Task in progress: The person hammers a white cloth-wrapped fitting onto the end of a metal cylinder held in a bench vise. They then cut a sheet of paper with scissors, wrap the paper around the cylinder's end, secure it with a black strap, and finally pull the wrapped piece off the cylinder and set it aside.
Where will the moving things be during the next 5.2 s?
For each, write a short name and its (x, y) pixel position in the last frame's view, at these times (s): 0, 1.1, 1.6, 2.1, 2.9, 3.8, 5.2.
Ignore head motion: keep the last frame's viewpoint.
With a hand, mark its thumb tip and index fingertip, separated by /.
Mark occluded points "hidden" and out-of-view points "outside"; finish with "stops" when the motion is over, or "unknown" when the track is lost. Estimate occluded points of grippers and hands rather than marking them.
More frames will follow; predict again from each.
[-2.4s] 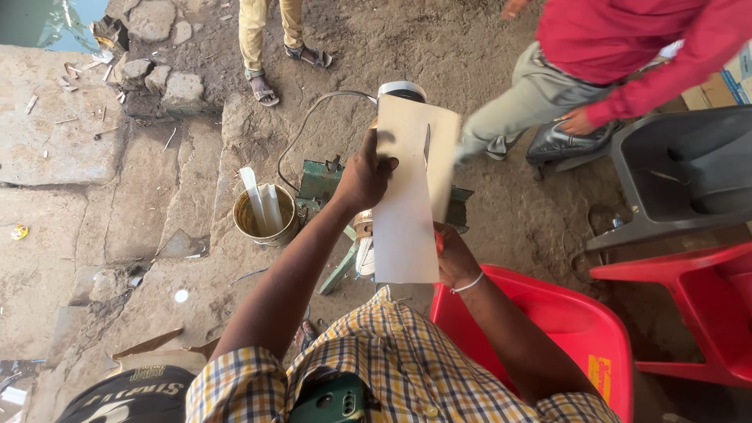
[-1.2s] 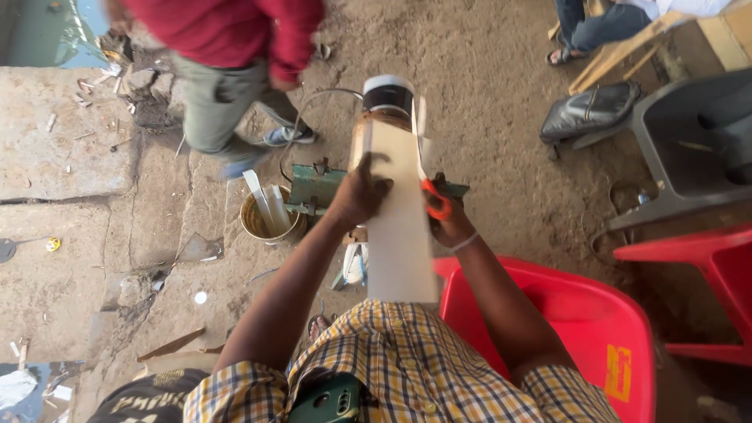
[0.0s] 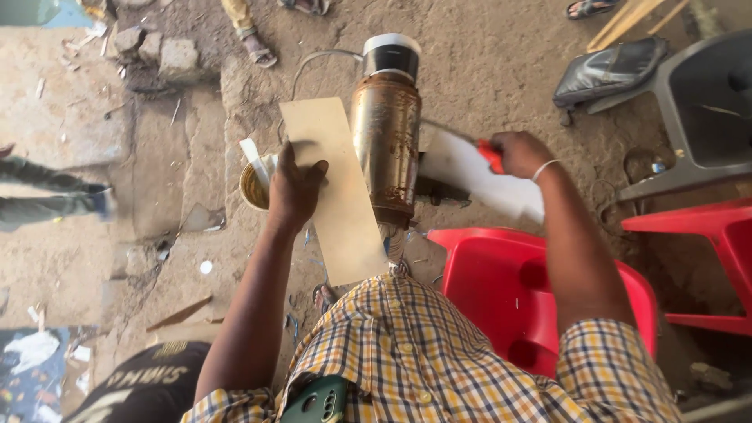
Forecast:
red-handled scissors: (477, 148) (445, 166) (439, 196) (435, 206) (440, 191) (515, 153) (515, 153)
long rectangular paper strip: (334, 190) (371, 201) (489, 165) (422, 180) (452, 149) (545, 199) (447, 214)
notched paper strip: (484, 176) (525, 141) stops
left hand: (324, 166)/(310, 146) (363, 180)/(362, 165) (496, 150)/(500, 146) (440, 168)/(440, 163) (471, 128)/(477, 107) (388, 217)/(390, 190) (434, 193)/(423, 179)
right hand: (490, 169)/(492, 153) (445, 167)/(459, 159) (431, 185)/(431, 176) (434, 214)/(439, 205) (456, 201)/(449, 189) (572, 201)/(585, 173) (472, 238)/(444, 207)

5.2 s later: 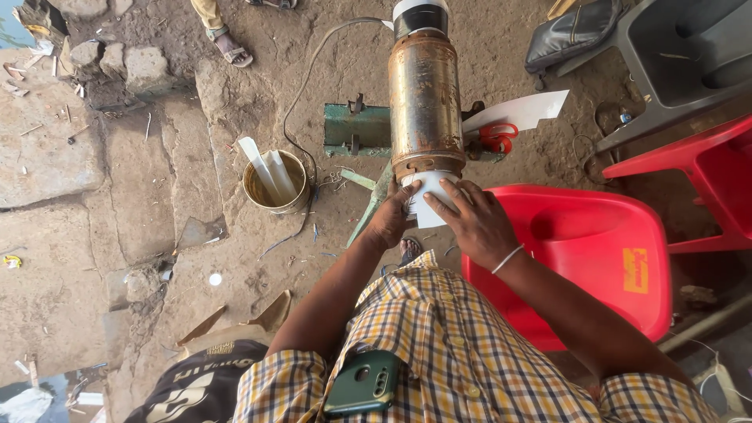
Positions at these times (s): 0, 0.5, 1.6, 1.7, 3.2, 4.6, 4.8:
long rectangular paper strip: (431, 200) (430, 203) (401, 194) (399, 194) (413, 175) (412, 141) (414, 137)
left hand: (416, 181)/(401, 170) (411, 182)/(395, 172) (404, 177)/(357, 155) (402, 176)/(356, 153) (420, 153)/(363, 113) (409, 122)/(379, 112) (409, 117)/(379, 111)
right hand: (459, 218)/(429, 193) (451, 213)/(423, 193) (425, 217)/(419, 184) (423, 216)/(416, 185) (425, 189)/(430, 153) (437, 150)/(427, 117) (441, 142)/(428, 110)

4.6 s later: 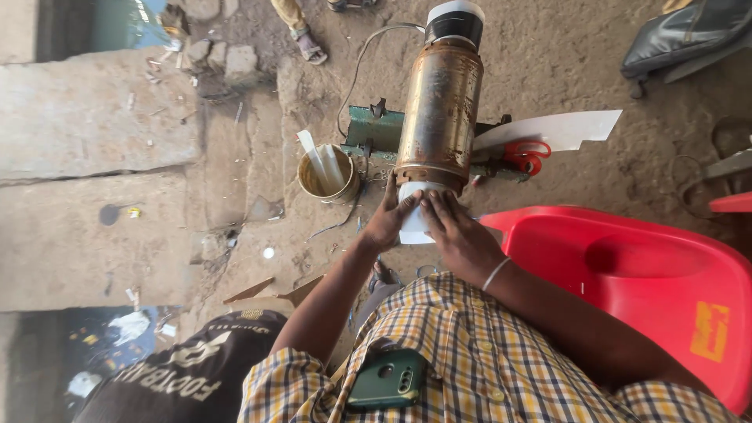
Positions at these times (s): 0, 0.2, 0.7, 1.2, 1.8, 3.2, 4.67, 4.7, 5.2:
long rectangular paper strip: (416, 215) (419, 210) (434, 205) (439, 200) (453, 191) (448, 183) (448, 167) stops
left hand: (417, 193)/(397, 171) (419, 187)/(399, 169) (454, 196)/(403, 122) (457, 182)/(401, 123) (456, 164)/(424, 145) (464, 169)/(409, 111) (464, 165)/(412, 120) (464, 165)/(412, 120) (458, 169)/(405, 119)
right hand: (435, 233)/(427, 199) (441, 226)/(428, 193) (447, 225)/(461, 193) (483, 187)/(474, 169) (486, 132)/(458, 135) (483, 156)/(469, 143) (456, 205)/(473, 162) (456, 204)/(473, 162) (456, 209)/(466, 173)

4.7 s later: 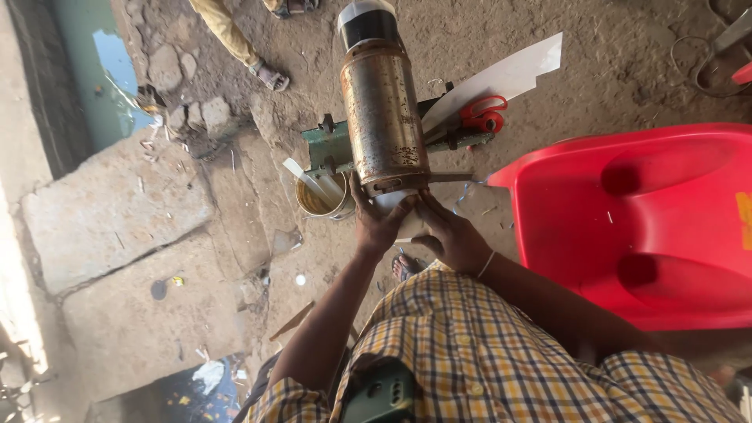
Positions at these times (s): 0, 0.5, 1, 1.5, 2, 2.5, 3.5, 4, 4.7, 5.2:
long rectangular paper strip: (397, 209) (407, 210) (406, 199) (399, 206) (393, 196) (412, 201) (407, 193) (405, 189) (392, 202) (392, 202)
notched paper strip: (496, 80) (496, 80) (496, 80) (496, 80) (496, 80) (496, 80) (496, 80) (496, 80) (492, 65) (429, 186)
left hand: (410, 202)/(352, 172) (409, 204)/(344, 174) (421, 198)/(351, 159) (398, 195)/(358, 169) (400, 188)/(359, 166) (416, 184)/(348, 150) (415, 200)/(353, 150) (407, 184)/(348, 141) (366, 163)/(328, 145) (343, 180)/(344, 170)
right hand: (415, 242)/(416, 199) (420, 242)/(417, 206) (428, 159)/(383, 165) (419, 186)/(436, 149) (406, 222)/(412, 183) (433, 145)/(411, 149) (430, 232)/(428, 192) (412, 228)/(405, 190) (480, 59)/(477, 48) (451, 198)/(430, 191)

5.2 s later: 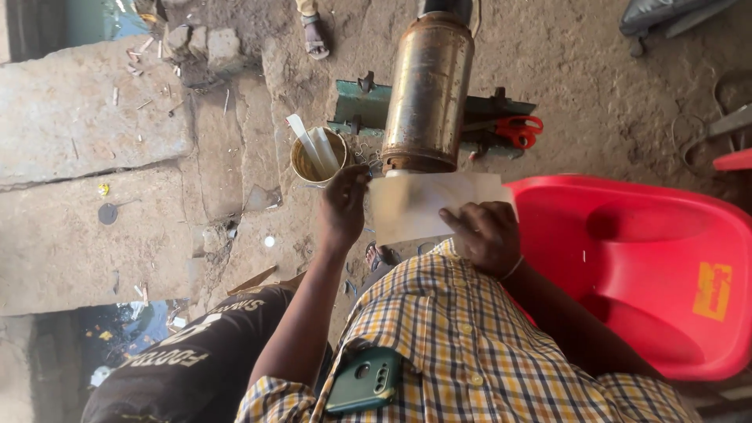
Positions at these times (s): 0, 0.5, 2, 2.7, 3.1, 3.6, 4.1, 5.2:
red-handled scissors: (512, 130) hidden (488, 208) (491, 179) (485, 162) (536, 143) (519, 146) (557, 122)
notched paper strip: (443, 206) (522, 173) (488, 90) (522, 123) (517, 129) (509, 142) hidden (538, 124)
square paper piece: hidden hidden hidden (451, 111) (440, 114) (338, 136) (398, 168) (491, 190)
left hand: (361, 176)/(364, 165) (457, 194)/(455, 145) (459, 118)/(456, 109) (480, 145)/(476, 138) (474, 147)/(467, 141) (386, 157)/(381, 145) (428, 205)/(423, 195) (440, 198)/(443, 195)
right hand: (460, 223)/(444, 211) (525, 190)/(511, 187) (486, 241)/(475, 232) (500, 191)/(476, 207) (490, 168)/(468, 175) (560, 148)/(561, 143) (511, 139)/(520, 106) (527, 215)/(519, 193)

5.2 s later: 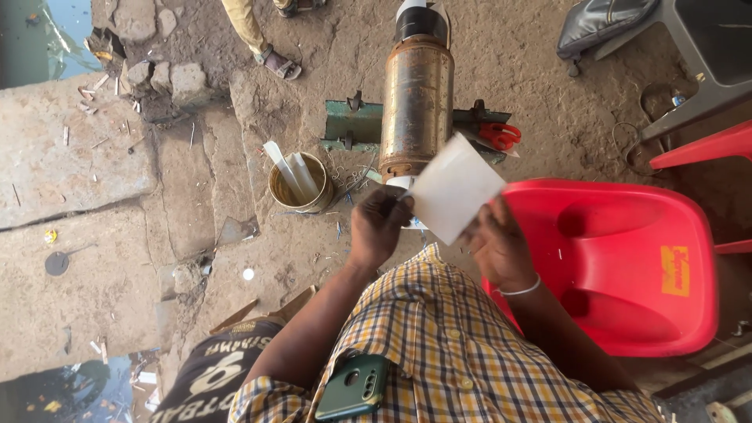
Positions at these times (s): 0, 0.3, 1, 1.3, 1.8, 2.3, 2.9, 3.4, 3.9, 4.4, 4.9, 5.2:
square paper piece: (455, 188) (449, 194) (427, 205) (430, 207) (433, 211) (431, 216) (429, 202) (414, 213) (407, 213) (405, 209) (402, 198) (393, 198)
left hand: (410, 199)/(412, 196) (420, 226)/(432, 208) (412, 189)/(402, 172) (414, 188)/(420, 168) (411, 191)/(419, 176) (406, 195)/(399, 185) (424, 186)/(399, 170) (405, 194)/(387, 176) (401, 192)/(391, 170) (390, 189)/(396, 177) (400, 186)/(362, 160) (394, 182)/(357, 162)
right hand: (489, 207)/(481, 190) (465, 221)/(479, 185) (440, 237)/(416, 204) (449, 238)/(423, 202) (433, 241)/(421, 207) (434, 244)/(415, 210) (426, 235)/(422, 196) (409, 250)/(408, 201) (403, 250)/(408, 199) (406, 241)/(408, 196) (412, 231)/(414, 183) (405, 229)/(407, 184)

